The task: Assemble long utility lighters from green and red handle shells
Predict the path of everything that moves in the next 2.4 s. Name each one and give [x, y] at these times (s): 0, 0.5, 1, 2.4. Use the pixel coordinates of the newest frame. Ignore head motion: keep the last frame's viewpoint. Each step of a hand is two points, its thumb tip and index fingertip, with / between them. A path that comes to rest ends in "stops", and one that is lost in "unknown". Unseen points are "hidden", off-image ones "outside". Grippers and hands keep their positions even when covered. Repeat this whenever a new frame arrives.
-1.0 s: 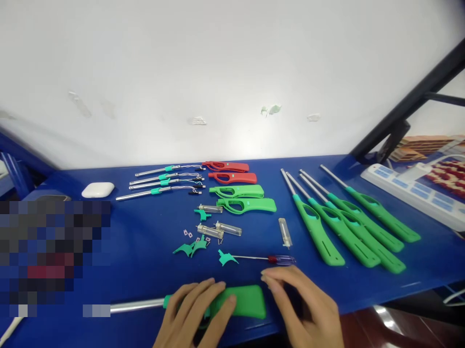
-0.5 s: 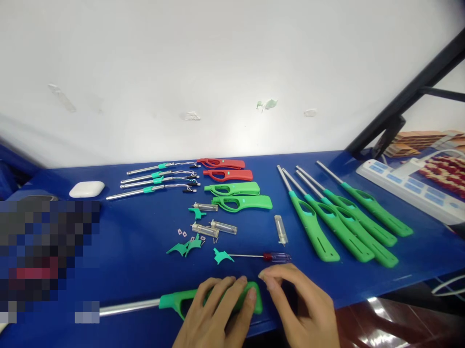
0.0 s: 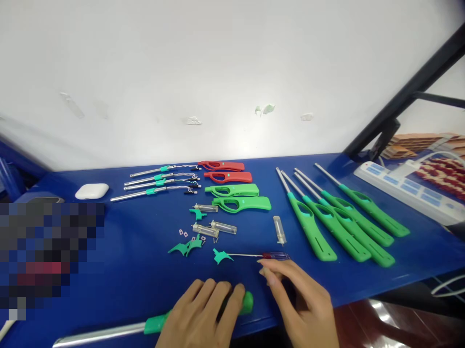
green long utility lighter: [180, 304] [172, 311] stops
right hand: [268, 274]/[260, 265] [261, 281]/[251, 286] [265, 291]/[243, 285] [280, 271]/[275, 251]

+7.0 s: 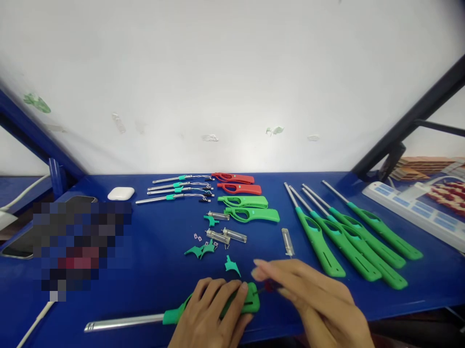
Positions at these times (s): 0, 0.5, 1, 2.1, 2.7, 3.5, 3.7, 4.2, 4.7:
green long utility lighter: [185, 309] [185, 306] [185, 303] [184, 297] [185, 296] [188, 294] [188, 300] [215, 290] [221, 303]
screwdriver with red and clear handle: [268, 286] [265, 288] [262, 290] [280, 313] [287, 314] [269, 256] [271, 262] stops
right hand: [277, 288]/[254, 266] [236, 247]/[234, 233] [267, 283]/[245, 271] [274, 285]/[253, 281] [277, 295]/[278, 297] [264, 264]/[258, 266] [251, 330]/[241, 301] [264, 347]/[253, 315] outside/[220, 308]

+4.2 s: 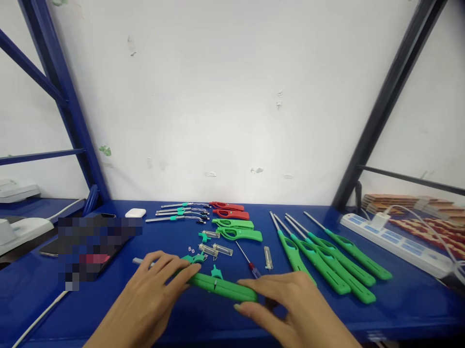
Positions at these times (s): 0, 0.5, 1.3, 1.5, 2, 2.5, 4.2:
green long utility lighter: [202, 280] [205, 281] [275, 221] [268, 222] [279, 219] [290, 230] [294, 248]
left hand: [170, 278]/[204, 269] [185, 284]/[202, 259] [183, 269]/[202, 265] [184, 270]/[202, 268] [186, 272]/[203, 274] [188, 273]/[203, 276] unknown
right hand: [233, 312]/[228, 296] [223, 333]/[203, 274] [271, 233]/[278, 224] [271, 234]/[270, 213] [271, 233]/[284, 237] [284, 241]/[278, 228] [254, 240]/[251, 229]

